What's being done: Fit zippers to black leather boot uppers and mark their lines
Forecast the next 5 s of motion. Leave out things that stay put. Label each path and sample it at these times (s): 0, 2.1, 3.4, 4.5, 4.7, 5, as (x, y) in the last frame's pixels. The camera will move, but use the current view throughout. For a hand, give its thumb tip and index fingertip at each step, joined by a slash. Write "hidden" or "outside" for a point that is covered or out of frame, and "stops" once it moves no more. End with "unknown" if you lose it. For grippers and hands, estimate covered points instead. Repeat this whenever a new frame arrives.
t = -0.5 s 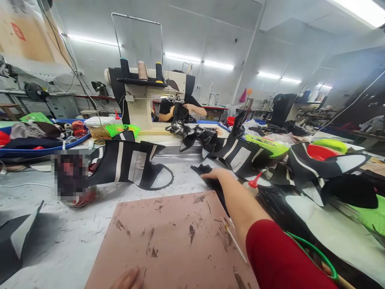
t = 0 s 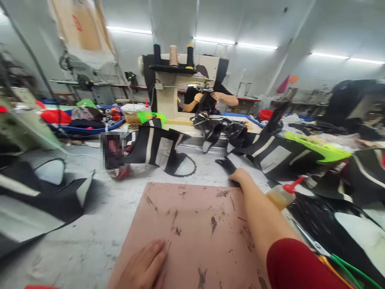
bundle of black zippers: (231, 172) (252, 185) (259, 185) (256, 169) (263, 175) (271, 178)
left hand: (163, 269)/(168, 252) (165, 266)/(167, 244) (168, 258)/(169, 240) (239, 181)/(252, 177) (245, 187)/(246, 180) (261, 194)/(256, 182)
right hand: (230, 179)/(233, 176) (281, 227)/(275, 222) (307, 258)/(293, 247) (254, 201)/(250, 191) (272, 200)/(268, 201) (314, 199)/(309, 197)

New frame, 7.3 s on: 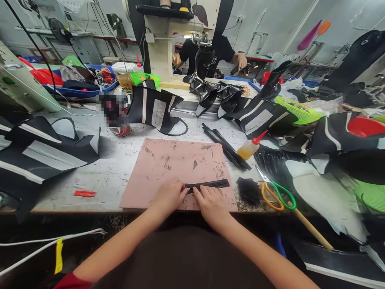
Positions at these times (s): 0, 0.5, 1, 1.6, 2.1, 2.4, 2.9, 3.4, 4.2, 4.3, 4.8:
single black zipper: (200, 186) (200, 187) (202, 188) (197, 190) (196, 189) (194, 192) (190, 193) stops
black leather boot upper: (42, 157) (42, 157) (42, 157) (42, 157) (42, 157) (42, 157) (28, 178) outside (171, 288) (180, 276) (190, 274)
left hand: (187, 188)/(183, 191) (190, 191)/(187, 193) (186, 191)/(186, 191) (164, 194)/(166, 195) (163, 197)/(166, 197) (91, 181)/(88, 177) (33, 197)/(40, 196) unknown
right hand: (200, 197)/(194, 188) (200, 195)/(193, 188) (199, 198)/(191, 190) (199, 198)/(189, 191) (197, 198)/(189, 191) (195, 204)/(186, 195) (150, 203)/(135, 194) (138, 254)/(131, 263) (191, 254)/(181, 258) (201, 250)/(194, 246) (220, 276)/(216, 274)

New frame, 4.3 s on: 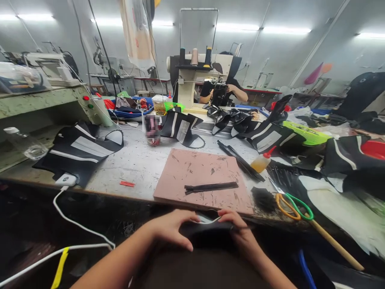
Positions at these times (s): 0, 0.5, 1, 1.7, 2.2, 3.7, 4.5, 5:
black leather boot upper: (208, 231) (215, 234) (214, 211) (197, 199) (192, 196) (194, 197) (203, 197) (207, 195)
left hand: (192, 251)/(201, 223) (194, 264)/(192, 266) (208, 225)/(210, 231) (183, 205)/(188, 202) (181, 203)/(182, 206) (184, 199)/(187, 201) (198, 208)/(195, 194) (200, 209)/(202, 198)
right hand: (222, 223)/(216, 223) (238, 249)/(234, 256) (211, 221)/(208, 216) (197, 196)/(201, 202) (194, 195)/(200, 202) (199, 195)/(206, 201) (203, 193)/(209, 199) (213, 191)/(219, 196)

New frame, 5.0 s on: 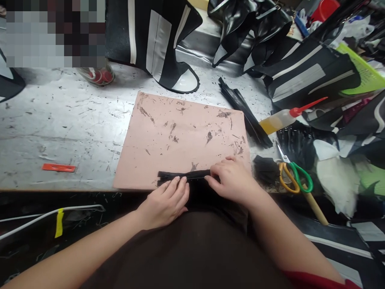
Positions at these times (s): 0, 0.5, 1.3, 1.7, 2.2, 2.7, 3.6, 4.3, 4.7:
single black zipper: (197, 174) (196, 174) (198, 171) (197, 171) (197, 173) (200, 172) (216, 174) (213, 174) (235, 171)
black leather boot upper: (200, 197) (203, 196) (213, 193) (217, 197) (213, 200) (214, 200) (218, 194) (217, 192) (235, 194)
green and yellow scissors: (289, 166) (289, 166) (289, 166) (289, 166) (289, 166) (289, 166) (289, 166) (292, 177) (262, 206)
left hand: (186, 205)/(188, 186) (193, 202)/(195, 186) (204, 196)/(208, 183) (213, 204)/(213, 184) (222, 191)/(221, 175) (219, 186)/(219, 177) (236, 162)/(228, 167) (235, 173)/(233, 168) (255, 174)/(251, 163)
right hand: (206, 177)/(213, 183) (207, 175)/(210, 180) (224, 172)/(227, 157) (228, 172)/(228, 161) (231, 171)/(233, 163) (231, 171)/(232, 163) (241, 179)/(232, 170) (288, 185)/(291, 166) (264, 217)/(247, 194)

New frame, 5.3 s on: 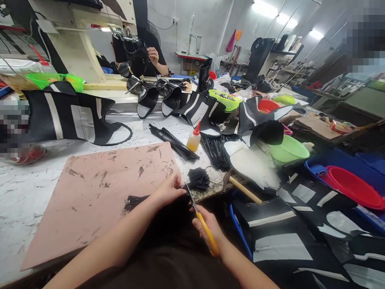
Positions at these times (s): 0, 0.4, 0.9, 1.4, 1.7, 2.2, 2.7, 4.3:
single black zipper: (156, 197) (154, 199) (154, 199) (150, 204) (149, 204) (141, 211) (143, 215) (127, 209)
black leather boot upper: (168, 217) (167, 216) (165, 217) (170, 222) (173, 226) (169, 237) (161, 241) (106, 195)
green and yellow scissors: (199, 215) (213, 197) (221, 186) (217, 174) stops
left hand: (185, 191)/(178, 184) (184, 189)/(179, 182) (179, 192)/(177, 187) (178, 197)/(173, 196) (176, 201)/(172, 205) (171, 208)/(165, 213) (165, 214)/(162, 213) (69, 237)/(80, 231)
right hand: (191, 219)/(189, 214) (204, 195)/(207, 193) (217, 188)/(222, 178) (182, 193)/(178, 196) (183, 195)/(181, 201) (179, 203)/(174, 208) (202, 199)/(204, 207) (144, 207)/(145, 204)

